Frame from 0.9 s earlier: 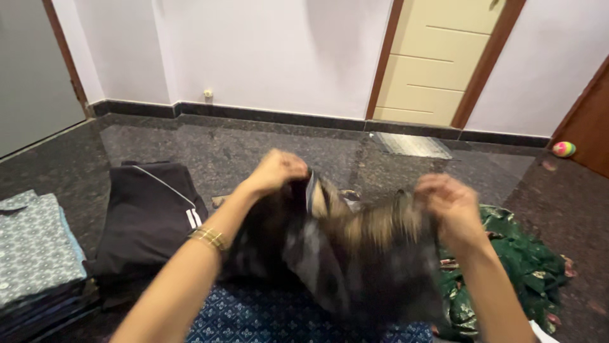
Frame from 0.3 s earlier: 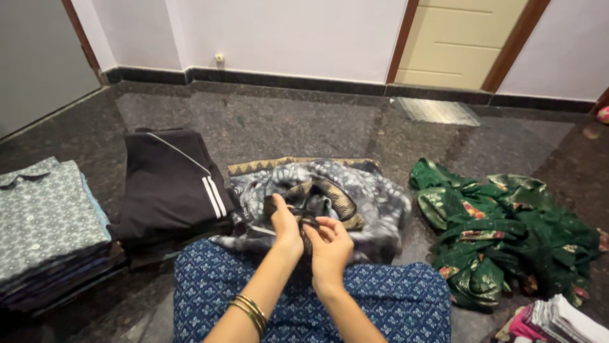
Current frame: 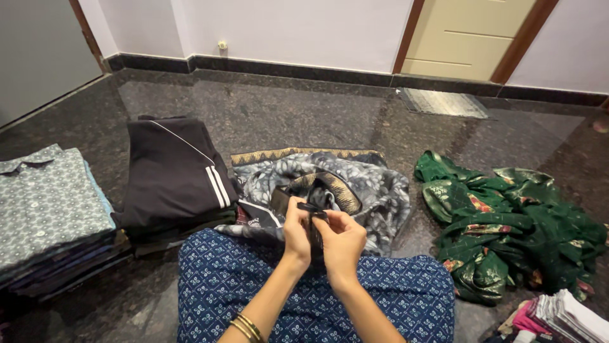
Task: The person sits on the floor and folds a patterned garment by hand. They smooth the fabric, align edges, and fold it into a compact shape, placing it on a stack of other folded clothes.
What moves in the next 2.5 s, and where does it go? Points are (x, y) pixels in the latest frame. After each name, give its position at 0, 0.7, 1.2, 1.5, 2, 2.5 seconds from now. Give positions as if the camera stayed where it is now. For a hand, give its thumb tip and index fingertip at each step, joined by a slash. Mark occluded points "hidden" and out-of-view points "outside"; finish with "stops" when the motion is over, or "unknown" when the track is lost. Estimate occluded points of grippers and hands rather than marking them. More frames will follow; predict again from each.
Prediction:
left hand: (302, 204)/(306, 207) (275, 212)/(272, 214) (308, 226)/(307, 230) (304, 230)/(303, 228) (315, 231)/(310, 225) (274, 202)/(274, 198)
right hand: (318, 217)/(322, 213) (366, 215)/(368, 218) (318, 226)/(319, 223) (310, 234)/(311, 224) (311, 239)/(318, 218) (341, 226)/(338, 218)

